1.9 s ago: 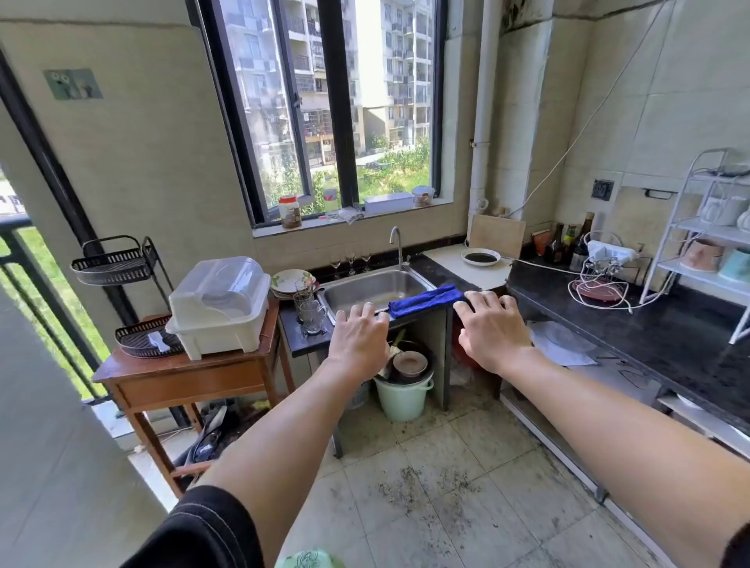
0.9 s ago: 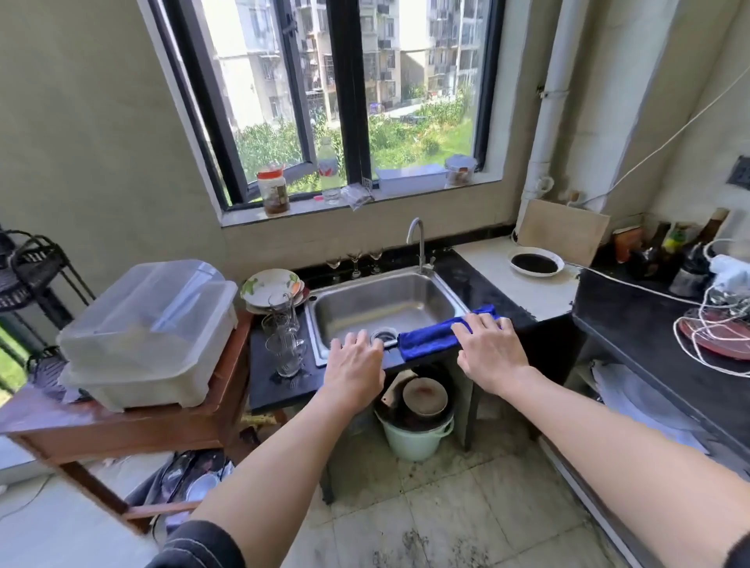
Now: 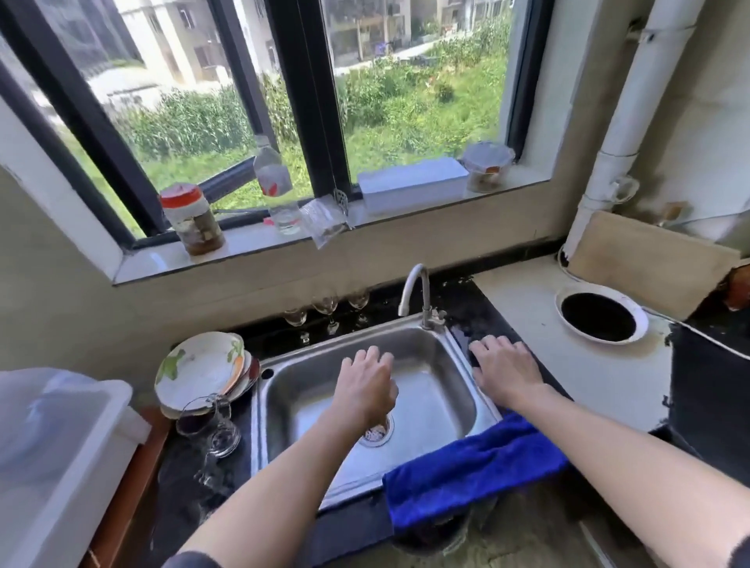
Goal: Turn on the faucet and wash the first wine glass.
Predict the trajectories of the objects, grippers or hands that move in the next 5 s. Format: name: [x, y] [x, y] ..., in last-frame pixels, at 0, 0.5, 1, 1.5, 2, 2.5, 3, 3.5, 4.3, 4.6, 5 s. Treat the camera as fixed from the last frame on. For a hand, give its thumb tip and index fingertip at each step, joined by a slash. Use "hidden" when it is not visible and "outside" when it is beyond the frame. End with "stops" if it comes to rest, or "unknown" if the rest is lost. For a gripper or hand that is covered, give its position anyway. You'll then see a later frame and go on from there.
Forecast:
small clear wine glass: [359, 303] [359, 303] [359, 303] [359, 303] [359, 303] [362, 298] [363, 311] [397, 372] [394, 367] stops
left hand: [390, 374]/[386, 366] [407, 306]/[401, 306] [404, 308]/[396, 321] [404, 307]/[397, 322] [351, 339]/[343, 345] [296, 364]/[293, 366] [297, 369]/[294, 372] [352, 383]/[352, 396] [368, 373]/[368, 368] [370, 372]/[375, 372] [369, 373]/[373, 374]
right hand: [478, 365]/[476, 351] [454, 331]/[461, 336] [440, 310]/[439, 326] [436, 321]/[441, 329] [426, 349]/[428, 361] [345, 301]/[370, 282] [340, 306]/[362, 293] [381, 355]/[401, 352] [385, 342]/[395, 341] stops

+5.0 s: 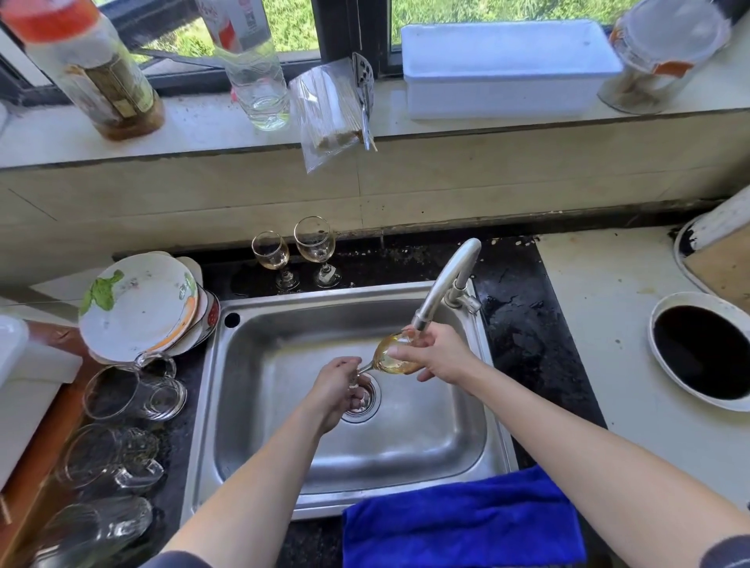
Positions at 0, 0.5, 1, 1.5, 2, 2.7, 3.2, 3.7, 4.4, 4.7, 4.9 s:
small clear wine glass: [393, 355] [392, 340] [385, 347] [405, 339] [393, 337] [395, 333] [393, 331] [393, 334] stops
left hand: [358, 365]/[362, 364] [358, 360]/[364, 372] [338, 337]/[334, 353] [373, 344]/[378, 348] [358, 341]/[370, 339] [355, 346]/[365, 353] [360, 337]/[366, 338] [359, 341]/[367, 354] [361, 341]/[370, 358] [354, 340]/[360, 347] [353, 343]/[362, 361]
right hand: [388, 354]/[397, 338] [396, 354]/[403, 329] [412, 360]/[418, 344] [409, 351]/[403, 343] [399, 357]/[397, 353] [393, 350]/[390, 343] [395, 342]/[393, 338] [393, 349]/[407, 357] [386, 350]/[387, 348] [386, 366]/[382, 359] [385, 363]/[380, 353]

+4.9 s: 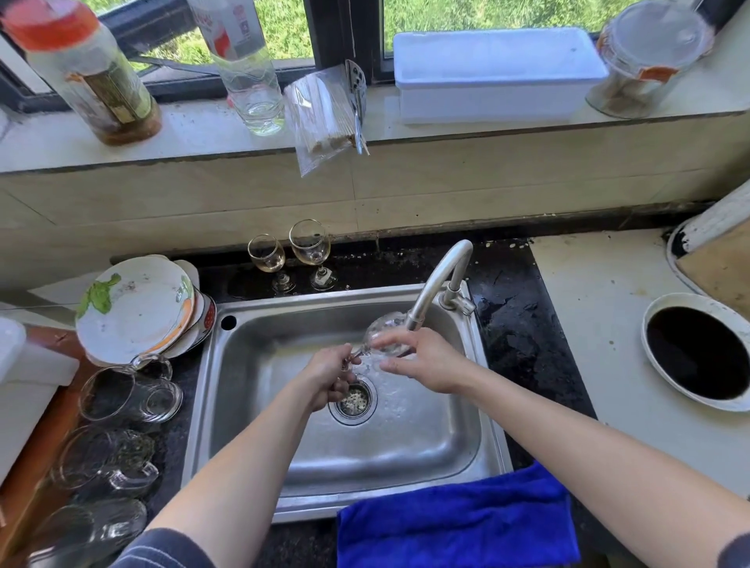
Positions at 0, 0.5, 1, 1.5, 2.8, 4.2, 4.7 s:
small clear wine glass: [382, 336] [384, 337] [387, 332] [396, 334] [401, 345] [399, 348] [397, 340]
left hand: [348, 345]/[356, 363] [355, 341]/[357, 346] [358, 342]/[361, 351] [372, 353]/[365, 373] [365, 363]/[364, 360] [358, 339]/[362, 345] [353, 329]/[356, 332]
right hand: [378, 363]/[373, 353] [384, 355]/[382, 350] [383, 347]/[391, 345] [411, 317]/[415, 337] [413, 318]/[418, 336] [387, 325]/[402, 343] [388, 349]/[391, 340]

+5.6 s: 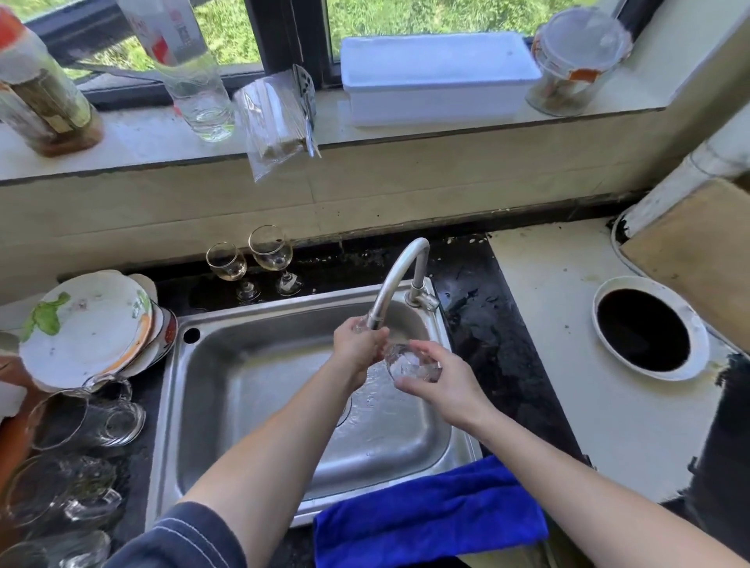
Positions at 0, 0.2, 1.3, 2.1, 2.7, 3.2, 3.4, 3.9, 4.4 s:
small clear wine glass: [404, 361] [399, 365] [401, 365] [388, 347] [378, 353] [440, 443] [503, 535] outside outside
left hand: [387, 337]/[379, 324] [386, 336]/[381, 328] [378, 331]/[386, 322] [380, 335]/[382, 334] [269, 373]/[277, 375] [331, 408]/[334, 420] [413, 470]/[413, 491] outside unknown
right hand: [394, 378]/[407, 343] [399, 362]/[403, 353] [414, 355]/[400, 379] [378, 366]/[393, 379] [358, 356]/[367, 365] [406, 449]/[414, 467] [502, 563]/[494, 565] outside unknown

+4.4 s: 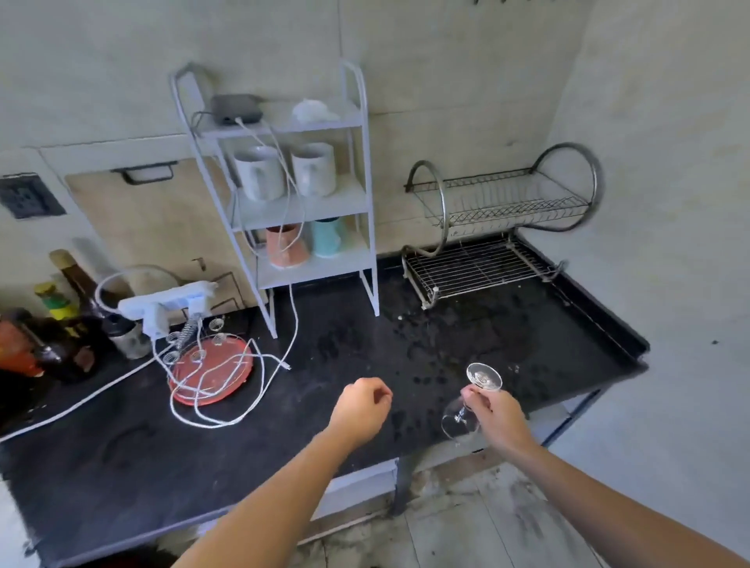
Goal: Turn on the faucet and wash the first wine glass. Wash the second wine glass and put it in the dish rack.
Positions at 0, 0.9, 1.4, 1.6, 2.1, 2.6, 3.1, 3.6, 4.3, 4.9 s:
small clear wine glass: [468, 405] [529, 268] [509, 238] [502, 234] [502, 239] [502, 239] hidden hidden hidden hidden
left hand: [384, 394]/[392, 401] [497, 216]/[488, 210] [493, 215]/[481, 215] [494, 215]/[480, 214] [495, 215]/[481, 216] [435, 315]/[428, 321] outside outside unknown
right hand: [465, 391]/[465, 415] [534, 252]/[534, 259] [514, 223]/[511, 232] [505, 223]/[503, 231] [510, 250]/[515, 247] [463, 327]/[457, 326] [296, 519]/[290, 513] outside unknown

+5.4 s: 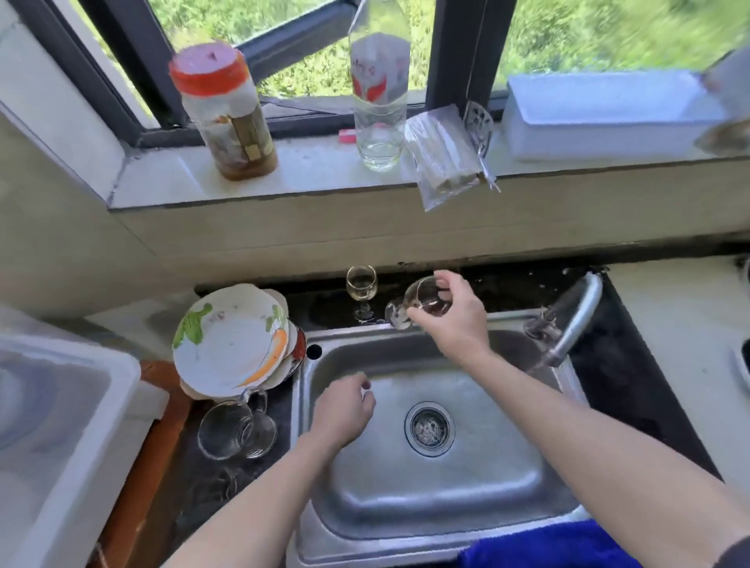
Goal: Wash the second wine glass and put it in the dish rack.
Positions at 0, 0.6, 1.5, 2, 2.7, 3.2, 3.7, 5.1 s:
larger clear wine glass: [423, 300] [477, 388] [488, 388] [484, 376] [485, 384] [487, 388] [483, 377] [480, 367]
left hand: [366, 388]/[366, 385] [436, 393]/[434, 387] [452, 398]/[453, 392] [448, 394]/[446, 394] [451, 394]/[449, 388] [453, 396]/[450, 407] [475, 358]/[453, 354] [449, 352]/[460, 354]
right hand: [409, 311]/[433, 276] [482, 377]/[503, 378] [502, 388]/[515, 369] [504, 394]/[506, 353] [506, 379]/[516, 372] [508, 387]/[508, 361] [519, 377]/[510, 384] [516, 401]/[487, 378]

